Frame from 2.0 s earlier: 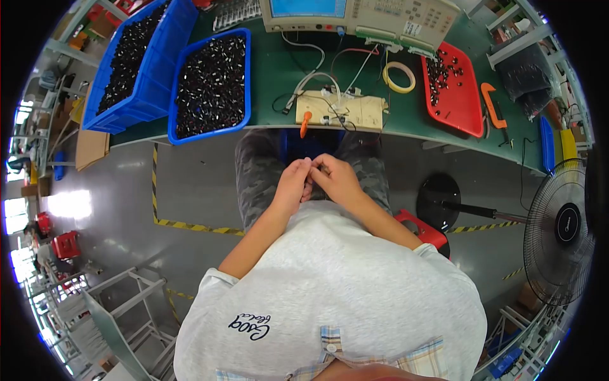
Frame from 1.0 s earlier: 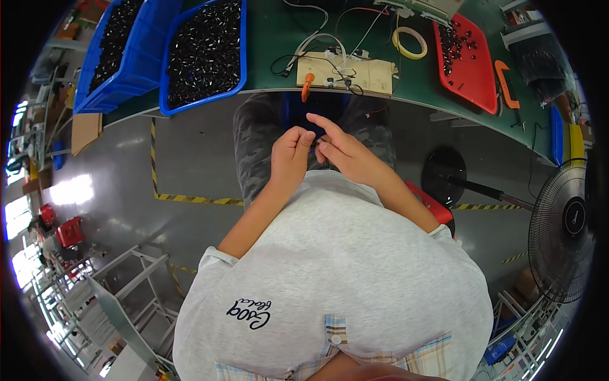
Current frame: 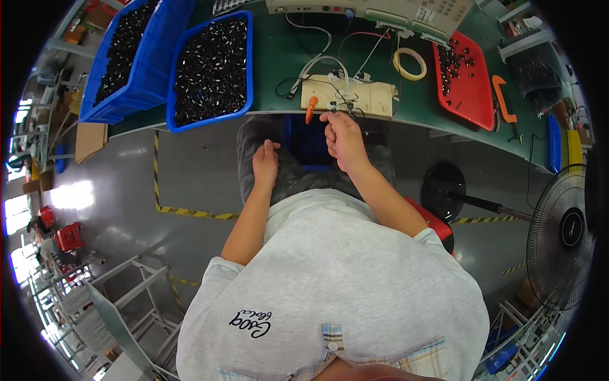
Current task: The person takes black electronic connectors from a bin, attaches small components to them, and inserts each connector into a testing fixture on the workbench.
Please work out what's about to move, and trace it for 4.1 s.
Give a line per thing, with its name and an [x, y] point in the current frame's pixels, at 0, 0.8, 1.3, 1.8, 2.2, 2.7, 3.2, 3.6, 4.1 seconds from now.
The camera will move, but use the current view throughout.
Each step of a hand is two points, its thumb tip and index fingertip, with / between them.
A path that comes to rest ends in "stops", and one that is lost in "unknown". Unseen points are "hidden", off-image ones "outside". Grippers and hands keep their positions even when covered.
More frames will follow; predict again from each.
left hand: [268, 140]/[278, 147] [272, 140]/[280, 147] [272, 140]/[279, 147] [271, 141]/[279, 147] [271, 141]/[279, 147] [273, 137]/[297, 147] [296, 143]/[316, 154] [297, 144]/[320, 157] [303, 146]/[316, 165]
right hand: [331, 116]/[323, 120] [333, 115]/[327, 122] [335, 112]/[326, 119] [336, 111]/[326, 119] [335, 112]/[325, 120] [303, 169]/[298, 150] [306, 183]/[306, 175] [307, 182]/[308, 174] [313, 167]/[316, 167]

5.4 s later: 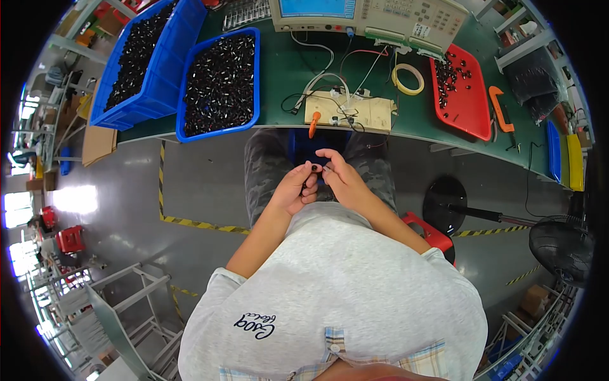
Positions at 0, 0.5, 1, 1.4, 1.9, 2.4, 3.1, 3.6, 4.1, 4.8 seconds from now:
small metal test plug: [327, 170] [322, 168] [324, 171] [332, 158] [341, 142] [339, 143] [340, 142] [340, 143] hidden hidden
left hand: [307, 160]/[317, 169] [306, 160]/[319, 162] [308, 164]/[321, 166] [312, 165]/[324, 167] [288, 158]/[295, 156] [284, 160]/[290, 159] [279, 159]/[287, 158] unknown
right hand: [326, 170]/[320, 155] [322, 172]/[315, 149] [328, 173]/[312, 159] [328, 172]/[312, 162] [341, 130]/[330, 133] [337, 131]/[329, 136] [340, 130]/[332, 133] [339, 131]/[330, 133] [337, 127]/[328, 133] [338, 124]/[328, 131]

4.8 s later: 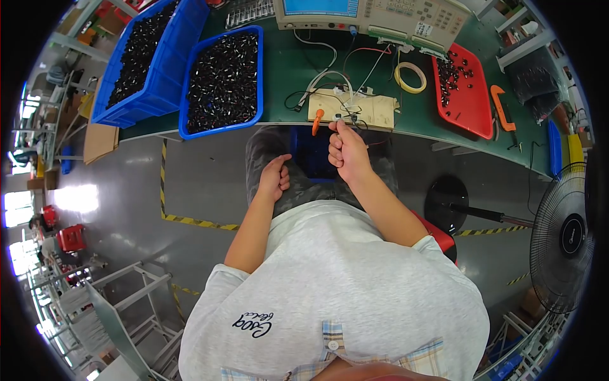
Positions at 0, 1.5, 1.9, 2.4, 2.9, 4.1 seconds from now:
small metal test plug: hidden hidden hidden [340, 164] hidden [327, 168]
left hand: [282, 158]/[290, 157] [313, 160]/[326, 171] [314, 160]/[327, 172] [317, 166]/[323, 175] [315, 163]/[317, 166] [318, 166]/[320, 163]
right hand: [341, 121]/[331, 129] [318, 193]/[314, 191] [315, 192]/[314, 190] [326, 165]/[326, 164] [335, 163]/[328, 147] [329, 165]/[317, 153]

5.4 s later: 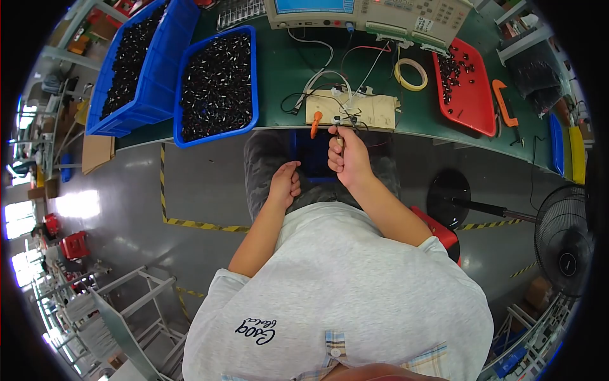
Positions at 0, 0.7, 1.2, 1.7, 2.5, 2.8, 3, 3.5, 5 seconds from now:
small metal test plug: [340, 141] [340, 141] hidden hidden hidden hidden hidden [322, 173] [321, 180]
left hand: [293, 164]/[298, 164] [293, 164]/[299, 165] [294, 164]/[300, 165] [296, 159]/[309, 167] [294, 159]/[311, 168] [294, 158]/[310, 168] [300, 162]/[308, 175] [301, 163]/[306, 177] [302, 162]/[311, 179]
right hand: [340, 128]/[332, 132] [342, 128]/[332, 132] [338, 141]/[331, 141] [301, 192]/[302, 184] [301, 193]/[303, 187] [299, 192]/[300, 185] [304, 180]/[307, 175] [310, 177]/[315, 171] [323, 187]/[313, 161]

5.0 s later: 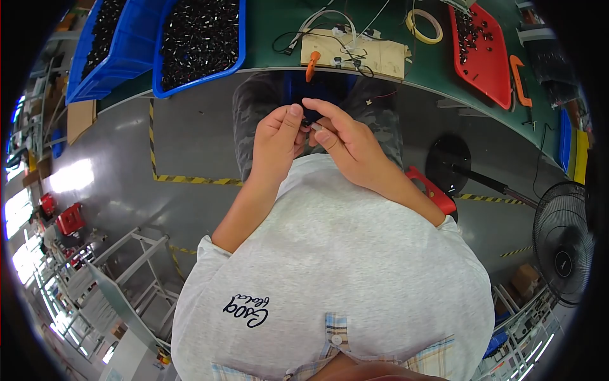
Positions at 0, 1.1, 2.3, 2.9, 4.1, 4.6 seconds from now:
small metal test plug: [316, 127] [312, 128] [314, 122] hidden [339, 86] [338, 84]
right hand: [318, 135]/[307, 103] [314, 134]/[305, 108] [313, 131]/[309, 102] [341, 85]/[332, 90] [339, 72]/[329, 78] [342, 69]/[329, 73]

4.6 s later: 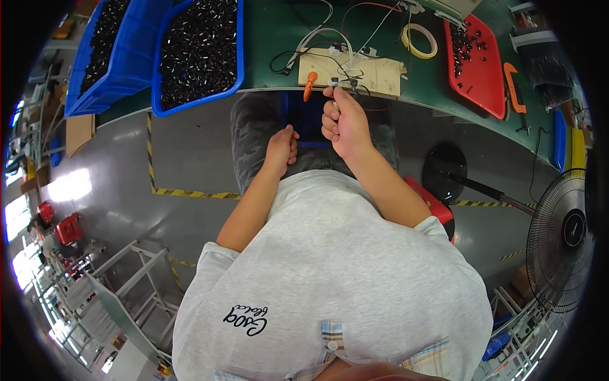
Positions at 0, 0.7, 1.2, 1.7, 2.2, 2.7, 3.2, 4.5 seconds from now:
small metal test plug: [335, 105] [336, 108] hidden hidden hidden [318, 140] [315, 140] hidden
black connector: hidden hidden hidden hidden hidden hidden [309, 142] [334, 90]
left hand: [291, 127]/[296, 137] [291, 127]/[295, 138] [287, 126]/[293, 133] [298, 132]/[308, 139] [297, 133]/[307, 138] [302, 138]/[309, 143] [303, 137]/[307, 144] [299, 129]/[308, 136]
right hand: [339, 90]/[326, 94] [337, 92]/[327, 98] [301, 146]/[303, 131] [304, 160]/[307, 154] [305, 157]/[305, 153] [310, 143]/[308, 138] [318, 143]/[309, 128] [333, 94]/[324, 98]

